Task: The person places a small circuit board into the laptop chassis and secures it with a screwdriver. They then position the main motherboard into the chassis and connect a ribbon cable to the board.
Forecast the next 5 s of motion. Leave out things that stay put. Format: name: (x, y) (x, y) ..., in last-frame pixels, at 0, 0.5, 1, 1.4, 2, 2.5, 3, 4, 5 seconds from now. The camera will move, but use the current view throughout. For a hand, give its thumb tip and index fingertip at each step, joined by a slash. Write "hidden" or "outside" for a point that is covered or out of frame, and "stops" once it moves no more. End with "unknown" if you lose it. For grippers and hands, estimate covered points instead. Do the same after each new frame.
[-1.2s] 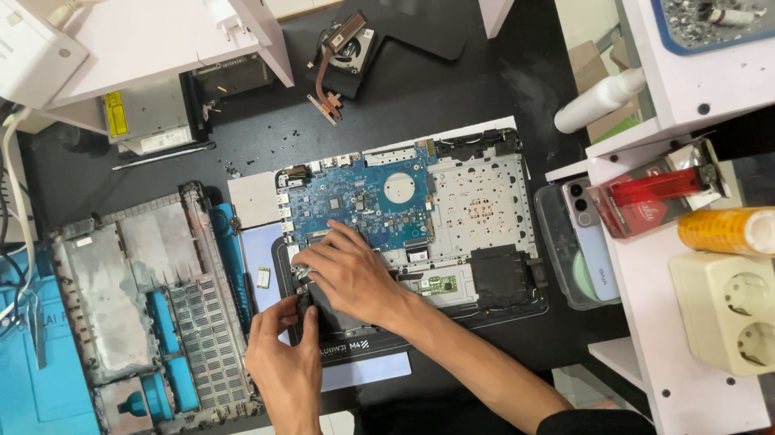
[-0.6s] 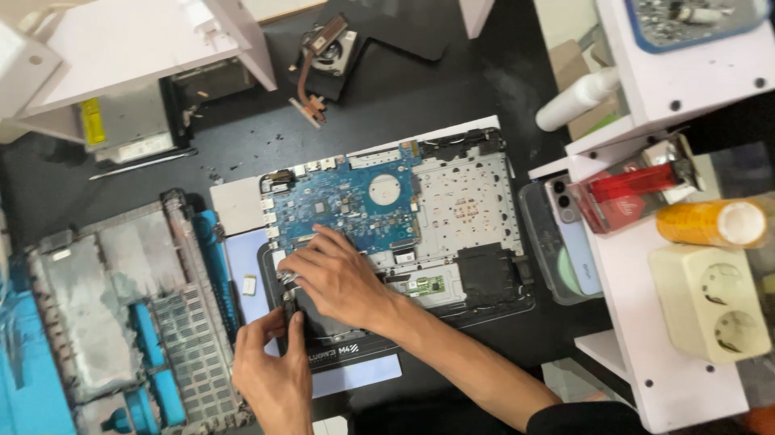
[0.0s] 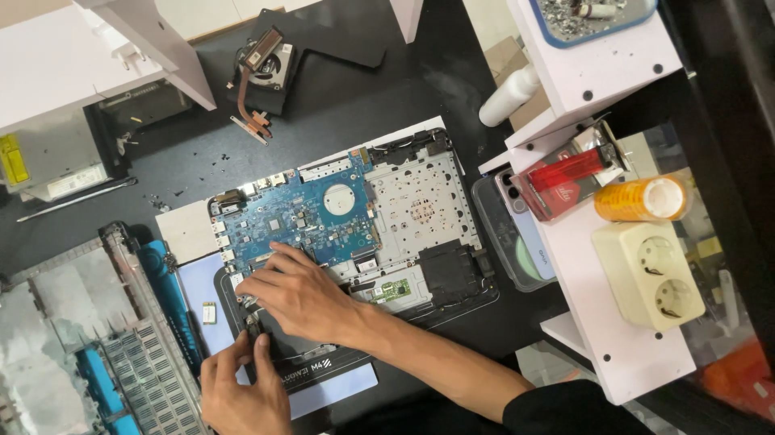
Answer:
left hand: (263, 340)/(243, 336) (262, 335)/(244, 332) (248, 328)/(227, 315) (252, 319)/(235, 300) (245, 306)/(238, 301) (243, 306)/(236, 301) (243, 305)/(236, 302) (247, 306)/(237, 302) (345, 282)/(336, 266)
right hand: (263, 299)/(243, 290) (270, 296)/(246, 285) (269, 295)/(247, 287) (270, 292)/(244, 286) (255, 300)/(239, 282) (257, 300)/(236, 282) (255, 297)/(238, 280) (258, 298)/(243, 284) (387, 273)/(383, 252)

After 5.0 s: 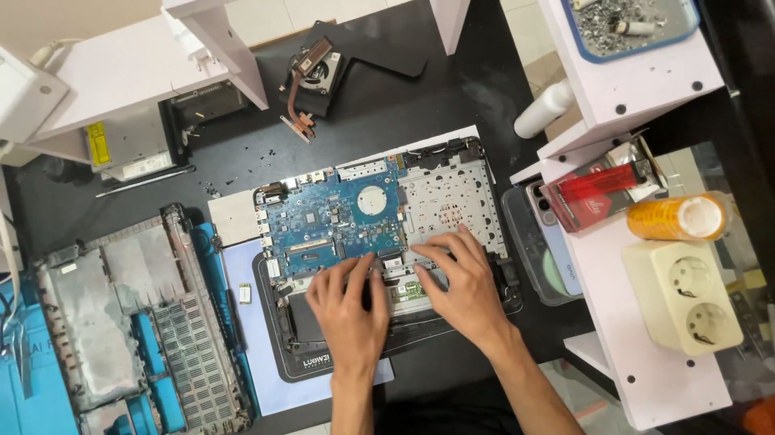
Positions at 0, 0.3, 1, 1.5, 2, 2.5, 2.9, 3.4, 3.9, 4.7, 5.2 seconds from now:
left hand: (375, 272)/(368, 255) (380, 271)/(378, 256) (387, 276)/(384, 253) (387, 279)/(386, 253) (386, 279)/(386, 255) (384, 279)/(385, 257) (384, 280)/(385, 257) (383, 277)/(381, 260) stops

